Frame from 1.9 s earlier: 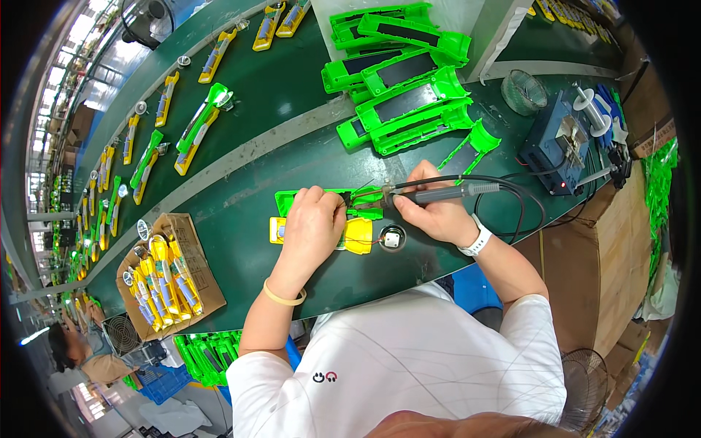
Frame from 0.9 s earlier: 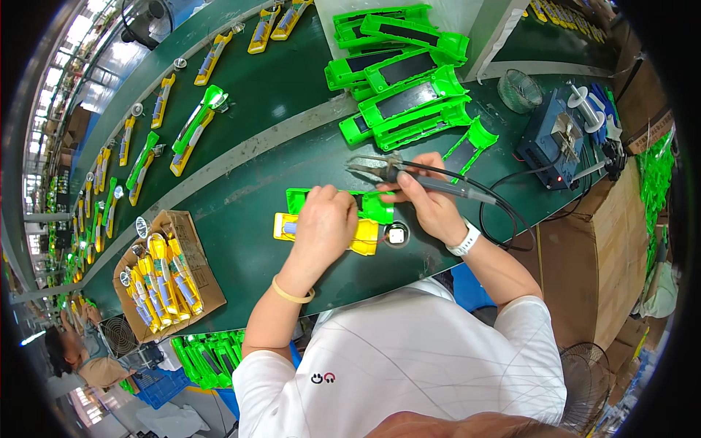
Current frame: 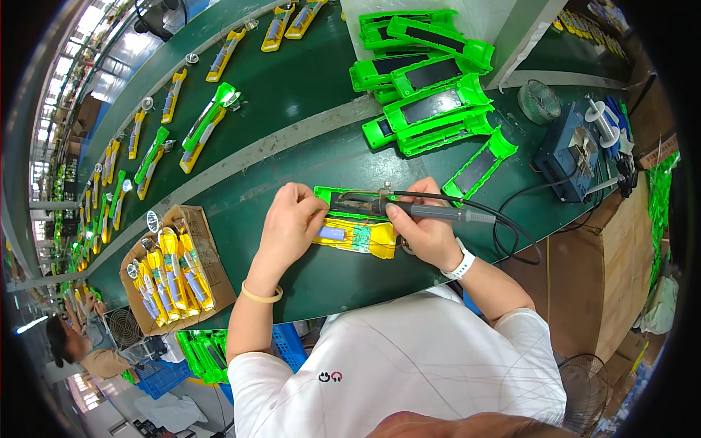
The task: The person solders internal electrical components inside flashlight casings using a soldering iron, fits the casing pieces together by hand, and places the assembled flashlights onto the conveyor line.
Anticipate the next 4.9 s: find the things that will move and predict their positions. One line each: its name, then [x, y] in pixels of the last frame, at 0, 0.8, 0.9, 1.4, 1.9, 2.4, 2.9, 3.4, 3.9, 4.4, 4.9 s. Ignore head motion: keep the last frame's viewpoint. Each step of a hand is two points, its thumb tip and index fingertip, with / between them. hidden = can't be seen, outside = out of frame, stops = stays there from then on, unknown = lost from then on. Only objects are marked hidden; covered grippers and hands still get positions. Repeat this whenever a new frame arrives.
grey soldering iron with solder feed tube: [414, 209] [428, 205] [447, 204] [461, 204] [465, 203] [464, 205] [506, 210] [469, 216] [459, 215] [491, 208] [518, 211]
green flashlight casing half with black panel: [359, 204] [359, 204] [359, 204] [359, 204] [370, 209] [372, 208] [374, 206] [372, 209] stops
green flashlight casing half with black panel: [479, 168] [479, 168] [479, 168] [479, 168] [479, 168] [479, 168] [479, 168] [479, 168] [479, 168] [476, 180] [445, 188]
right hand: [388, 213]/[404, 201] [409, 206]/[424, 197] [426, 203]/[442, 195] [445, 202]/[457, 196] [448, 210]/[458, 198] [442, 213]/[454, 199] [502, 206]/[505, 198] [450, 219]/[463, 208] [435, 223]/[449, 211] [482, 202]/[486, 193] [522, 216]/[520, 193]

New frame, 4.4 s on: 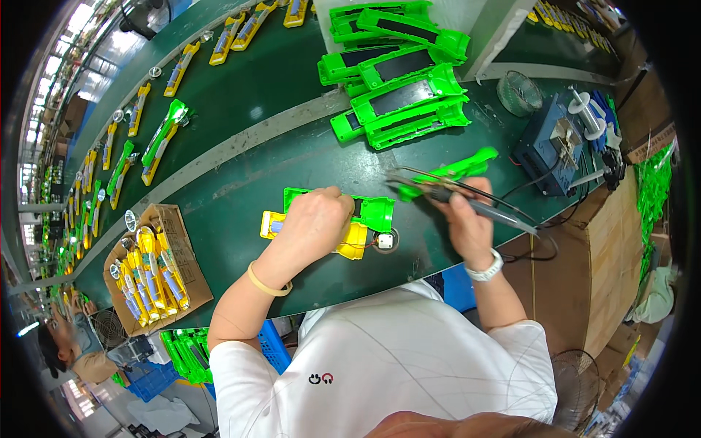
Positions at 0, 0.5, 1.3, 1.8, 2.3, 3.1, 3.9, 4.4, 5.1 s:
grey soldering iron with solder feed tube: [466, 203] [495, 206] [476, 201] [456, 209] [454, 215] [409, 182] [409, 203] [409, 223] [412, 219]
green flashlight casing half with black panel: [338, 207] [335, 208] [331, 237] [223, 76] [214, 78] stops
yellow flashlight casing half with battery and circuit: [314, 233] [310, 233] [313, 259] [210, 78] [211, 97] stops
green flashlight casing half with black panel: [449, 174] [417, 183] [394, 181] [372, 175] [376, 176] [322, 200] [311, 183] stops
yellow flashlight casing half with battery and circuit: [253, 25] [253, 25] [253, 25] [253, 25] [234, 21] [318, 241] [304, 217] [311, 214] [311, 214]
left hand: [344, 214]/[342, 213] [343, 215]/[341, 214] [304, 263]/[306, 235] [219, 110]/[207, 93] [239, 45]/[230, 34] [301, 252]/[301, 223] [309, 225]/[310, 215] stops
right hand: [455, 196]/[460, 188] [499, 211]/[498, 187] [475, 201]/[468, 182] [452, 220]/[451, 195] [447, 227]/[448, 203] [401, 180]/[391, 169] [403, 200]/[407, 187] [385, 226]/[401, 214] [385, 221]/[395, 213]

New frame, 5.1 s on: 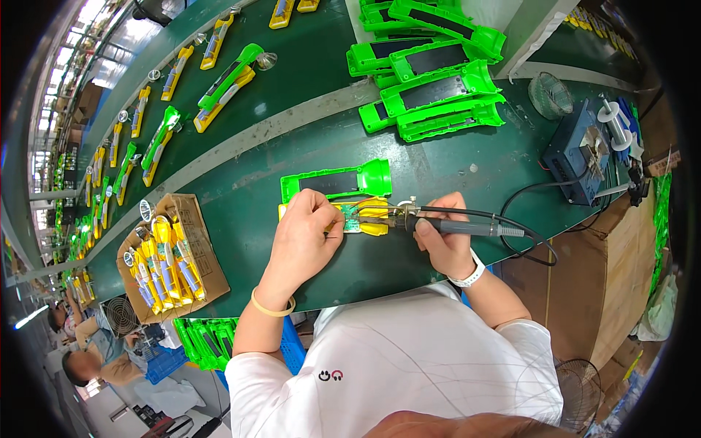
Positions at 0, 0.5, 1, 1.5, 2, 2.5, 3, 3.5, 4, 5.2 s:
grey soldering iron with solder feed tube: [440, 226] [448, 225] [445, 225] [443, 229] [460, 222] [494, 194] [482, 195] [461, 209] [469, 208] [459, 181]
green flashlight casing half with black panel: [335, 182] [335, 182] [335, 182] [335, 182] [335, 182] [335, 182] [335, 182] [352, 198] [354, 196] [380, 195]
yellow flashlight casing half with battery and circuit: [334, 217] [334, 217] [334, 217] [334, 217] [334, 217] [334, 217] [334, 217] [340, 227] [342, 226] [360, 227]
left hand: [336, 225]/[335, 221] [338, 226]/[332, 211] [329, 234]/[333, 222] [331, 238]/[343, 225] [333, 236]/[345, 224] [371, 189]/[372, 178] [352, 192]/[349, 187] [359, 208]/[362, 203] [359, 206]/[361, 201] [379, 211]/[380, 202]
right hand: [413, 226]/[423, 218] [428, 223]/[442, 212] [424, 225]/[436, 214] [419, 229]/[431, 221] [446, 221]/[460, 209] [497, 193]/[502, 183] [481, 190]/[487, 184] [440, 210]/[453, 199] [442, 202]/[458, 191] [447, 174]/[447, 166]

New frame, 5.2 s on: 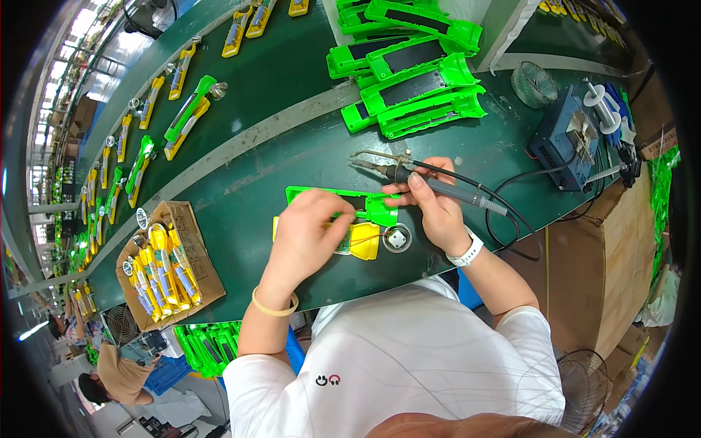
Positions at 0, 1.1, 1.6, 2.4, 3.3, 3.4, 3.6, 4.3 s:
grey soldering iron with solder feed tube: [429, 184] [390, 201] [384, 197] [430, 177] [558, 87] [558, 106] [519, 194] [480, 194]
green flashlight casing half with black panel: [423, 22] [423, 22] [423, 22] [423, 22] [470, 46] [471, 58] [435, 152] [394, 162]
left hand: [347, 219]/[347, 211] [302, 203]/[302, 200] [299, 202]/[300, 197] [297, 195]/[298, 192] [310, 193]/[309, 192] [310, 193]/[308, 193] [309, 195]/[309, 193] [309, 238]/[309, 213]
right hand: [415, 178]/[417, 169] [365, 206]/[382, 192] [361, 203]/[377, 189] [423, 172]/[435, 167] [558, 89]/[553, 74] [566, 121]/[562, 102] [529, 210]/[528, 179] [476, 188]/[470, 170]

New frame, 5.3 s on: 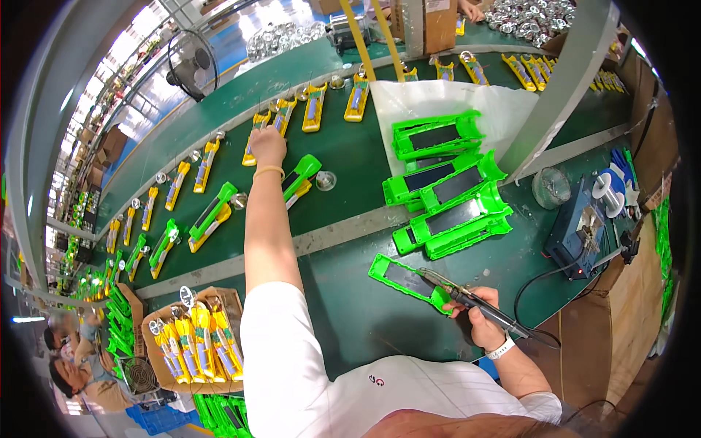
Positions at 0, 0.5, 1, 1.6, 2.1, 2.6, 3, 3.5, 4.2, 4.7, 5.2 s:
grey soldering iron with solder feed tube: [480, 306] [483, 295] [497, 291] [481, 314] [469, 329] [478, 323] [483, 321] [484, 328] [478, 328] [516, 312] [525, 292]
green flashlight casing half with black panel: [412, 281] [417, 278] [390, 296] [387, 287] stops
yellow flashlight casing half with battery and circuit: [280, 120] [362, 266] [395, 334] [384, 324] [389, 320] stops
left hand: [286, 141]/[270, 137] [327, 289]/[307, 282] [358, 343]/[354, 312] [391, 338]/[394, 332] [387, 331]/[388, 327] [391, 330]/[391, 326] [367, 347]/[352, 344] [389, 335]/[396, 328] [389, 338]/[402, 333] [397, 338]/[407, 331] [428, 323]/[425, 316]
right hand: [471, 315]/[470, 297] [479, 303]/[475, 284] [500, 291]/[493, 279] [477, 313]/[484, 302] [450, 332]/[461, 323] [462, 325]/[474, 315] [469, 321]/[479, 310] [469, 326]/[482, 316] [459, 330]/[471, 321] [516, 309]/[522, 299] [525, 287]/[529, 279]

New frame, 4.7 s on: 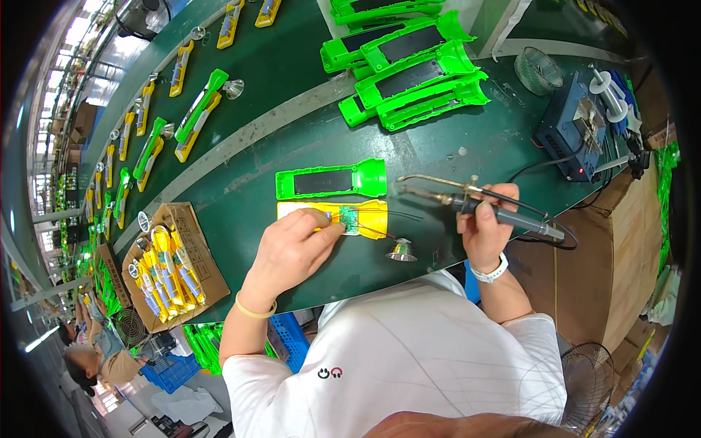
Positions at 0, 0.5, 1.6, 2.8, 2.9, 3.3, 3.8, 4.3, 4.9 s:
grey soldering iron with solder feed tube: [482, 209] [492, 185] [449, 186] [460, 180] [459, 182] [437, 196] [413, 203] [540, 143] [560, 88]
green flashlight casing half with black panel: [331, 181] [331, 181] [344, 190] [366, 199] [369, 199] [366, 195] [377, 195] stops
yellow flashlight casing half with battery and circuit: [333, 219] [333, 219] [331, 220] [350, 231] [352, 232] [358, 226] stops
green flashlight casing half with black panel: [414, 79] [414, 79] [414, 79] [414, 79] [414, 79] [414, 79] [414, 79] [414, 79] [455, 69]
left hand: [332, 239]/[341, 229] [369, 219]/[363, 210] [352, 199]/[350, 198] [354, 215]/[350, 209] [346, 220]/[339, 209] [324, 207]/[325, 202] [327, 204]/[326, 200] [329, 201]/[327, 198] [340, 199]/[339, 195]
right hand: [480, 205]/[489, 194] [491, 178]/[496, 170] [418, 195]/[433, 180] [436, 178]/[444, 165] [440, 179]/[447, 166] [409, 198]/[425, 183] [390, 208]/[404, 193] [548, 143]/[540, 127] [567, 83]/[546, 58]

